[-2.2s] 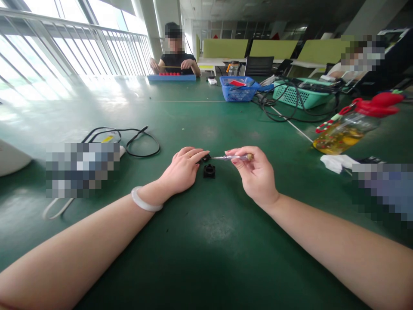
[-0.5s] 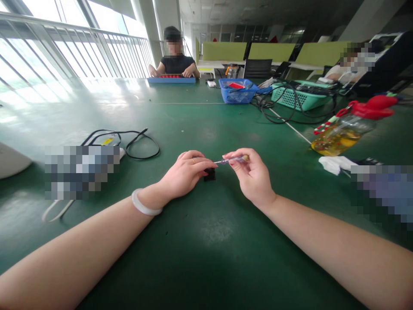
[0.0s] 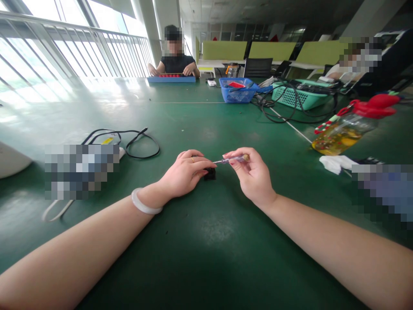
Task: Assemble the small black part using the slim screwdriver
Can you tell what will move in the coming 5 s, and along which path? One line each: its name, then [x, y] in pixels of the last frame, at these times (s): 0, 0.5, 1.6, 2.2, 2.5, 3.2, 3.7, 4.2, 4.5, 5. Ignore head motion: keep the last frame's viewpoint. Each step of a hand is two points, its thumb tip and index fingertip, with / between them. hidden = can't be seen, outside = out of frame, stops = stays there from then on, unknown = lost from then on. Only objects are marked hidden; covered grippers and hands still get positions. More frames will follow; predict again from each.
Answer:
slim purple screwdriver: [232, 159] [231, 159] [231, 159] [228, 186] [212, 180] [230, 183] [236, 160] [237, 158] [236, 157] [233, 156]
black rectangular frame: hidden [192, 159] [207, 173] [205, 172] stops
left hand: [205, 171]/[216, 168] [193, 161]/[195, 152] [209, 178]/[214, 158] [208, 176]/[210, 166] stops
right hand: [230, 161]/[232, 157] [230, 161]/[232, 157] [230, 161]/[229, 149] [225, 194]/[220, 190] [221, 201]/[212, 208] [224, 187]/[219, 187] [242, 153]/[245, 153] [245, 148]/[249, 151] [244, 148]/[247, 150] [239, 149]/[242, 151]

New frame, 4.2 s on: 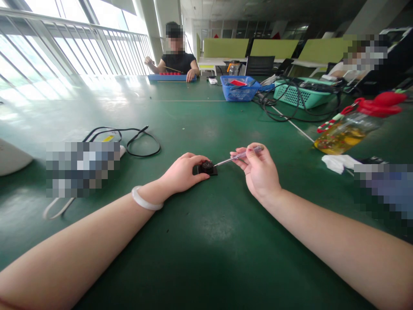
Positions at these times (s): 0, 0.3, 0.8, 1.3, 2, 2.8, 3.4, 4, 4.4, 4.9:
slim purple screwdriver: [239, 157] [238, 155] [234, 155] [233, 157] [232, 167] [225, 172] [240, 156] stops
black insert with metal pins: [207, 166] [206, 166] [207, 165] [210, 173] [222, 178] [222, 178] [222, 178] [222, 186] [224, 193] [216, 172]
black rectangular frame: [206, 171] [205, 170] [205, 169] [201, 170] [204, 168] [203, 167] [197, 159] [193, 158] stops
left hand: [209, 175]/[211, 163] [209, 175]/[212, 164] [208, 175]/[212, 163] [206, 173]/[212, 163] [207, 173]/[211, 160] [208, 173]/[210, 159] [194, 159]/[199, 153] [216, 186]/[227, 180] [223, 202]/[236, 186] [216, 177]/[223, 169]
right hand: [247, 147]/[250, 149] [246, 146]/[249, 149] [241, 148]/[244, 149] [242, 148]/[245, 150] [229, 169]/[229, 167] [221, 177]/[220, 177] [238, 156]/[236, 153] stops

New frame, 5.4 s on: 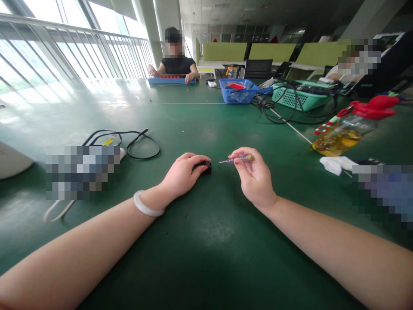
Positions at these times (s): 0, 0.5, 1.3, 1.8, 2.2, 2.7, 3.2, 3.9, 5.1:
slim purple screwdriver: [237, 159] [237, 160] [238, 168] [238, 168] [238, 168] [238, 168] [239, 168] [236, 166] [232, 163]
black square housing: [206, 170] [206, 170] [206, 170] [206, 170] [206, 170] [206, 170] [206, 171] [209, 177] [211, 184]
black insert with metal pins: [206, 165] [206, 166] [205, 166] [205, 166] [205, 170] [205, 170] [206, 168] [209, 174] [212, 182]
black rectangular frame: hidden hidden hidden hidden [196, 161] [205, 164] [205, 172] [208, 178] [210, 186]
left hand: [206, 166]/[210, 161] [206, 165]/[210, 160] [204, 163]/[209, 160] [205, 165]/[210, 162] [197, 162]/[199, 150] [201, 168]/[209, 148] [205, 175]/[210, 154] [211, 184]/[214, 171] [211, 194]/[217, 179]
right hand: [235, 160]/[233, 155] [235, 159]/[233, 154] [235, 167]/[233, 157] [235, 167]/[233, 158] [235, 167]/[233, 157] [236, 167]/[233, 157] [235, 170]/[234, 159] [237, 167]/[238, 153] [238, 150]/[240, 151]

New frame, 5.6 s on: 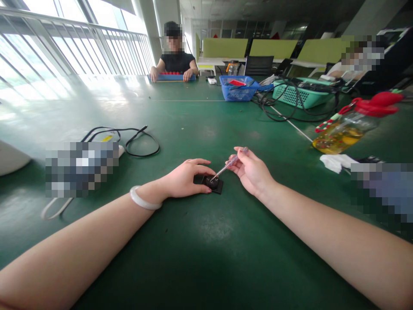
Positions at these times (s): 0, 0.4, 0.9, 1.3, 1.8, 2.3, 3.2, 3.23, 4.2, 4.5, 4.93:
slim purple screwdriver: [230, 164] [236, 160] [236, 159] [238, 170] [230, 163] [229, 166] [230, 167] [230, 167] [233, 161] [234, 160] [233, 155]
black square housing: [211, 182] [211, 182] [211, 181] [211, 182] [214, 192] [215, 194] [214, 196] [214, 196] [211, 181] [209, 177] [205, 169]
black insert with metal pins: [212, 180] [211, 179] [212, 180] [212, 181] [214, 190] [215, 193] [214, 194] [214, 194] [211, 179] [209, 174] [206, 166]
black rectangular frame: [210, 183] [209, 184] [210, 183] [210, 184] [213, 193] [215, 196] [215, 198] [215, 198] [211, 183] [208, 178] [203, 169]
left hand: [210, 191]/[217, 177] [211, 191]/[217, 177] [211, 192]/[217, 176] [210, 192]/[217, 178] [210, 202]/[220, 186] [210, 202]/[222, 188] [209, 203]/[222, 190] [209, 203]/[222, 190] [210, 189]/[216, 175] [210, 184]/[214, 171] [207, 175]/[208, 163]
right hand: [237, 148]/[238, 149] [247, 145]/[247, 143] [245, 148]/[244, 139] [239, 171]/[234, 154] [237, 147]/[236, 145] [235, 150]/[233, 146] [232, 153]/[229, 146] [232, 153]/[228, 147] [240, 147]/[242, 148] stops

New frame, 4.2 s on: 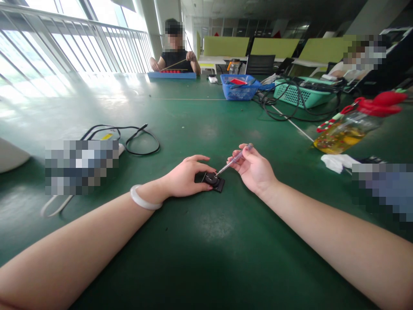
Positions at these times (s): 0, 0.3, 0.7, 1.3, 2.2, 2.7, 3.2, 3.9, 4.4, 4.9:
slim purple screwdriver: [234, 160] [235, 159] [234, 154] [234, 155] [235, 161] [232, 172] [230, 169] [237, 169] [224, 174] [227, 169]
black square housing: [212, 180] [210, 176] [206, 168] stops
black insert with metal pins: [212, 177] [210, 173] [206, 165] [208, 168] [212, 188] stops
black rectangular frame: [212, 182] [209, 177] [204, 168] stops
left hand: [211, 188]/[217, 174] [210, 183]/[215, 170] [207, 174]/[208, 162] [206, 172]/[209, 161] [205, 171]/[206, 160] [207, 173]/[206, 161] [207, 174]/[206, 160] [209, 178]/[207, 162] [210, 177]/[208, 161] [209, 174]/[209, 163]
right hand: [241, 146]/[243, 147] [243, 145]/[245, 147] [241, 147]/[246, 148] [243, 146]/[247, 147] [243, 151]/[244, 149] [229, 176]/[227, 170] [229, 173]/[227, 167] [237, 173]/[237, 165] [220, 178]/[219, 176] [223, 172]/[220, 170]

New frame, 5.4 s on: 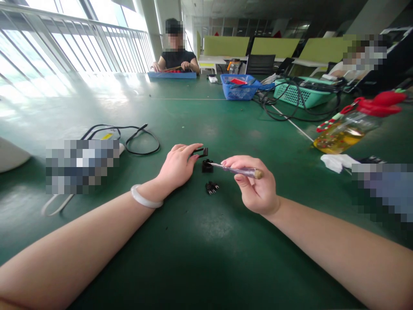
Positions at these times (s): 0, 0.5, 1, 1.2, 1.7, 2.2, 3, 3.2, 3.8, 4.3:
black insert with metal pins: [212, 188] [212, 188] [209, 171] [203, 157] [206, 161] [205, 165] stops
black rectangular frame: [201, 152] hidden hidden hidden hidden hidden hidden hidden [203, 158] [207, 165]
left hand: [197, 155]/[202, 146] [206, 167]/[209, 157] [212, 178]/[219, 168] [204, 161]/[209, 151] [208, 164]/[212, 157] [208, 167]/[212, 163] [209, 168]/[213, 164] [209, 167]/[212, 162] [204, 161]/[206, 142] [212, 173]/[215, 150]
right hand: [235, 174]/[232, 167] [231, 167]/[227, 167] stops

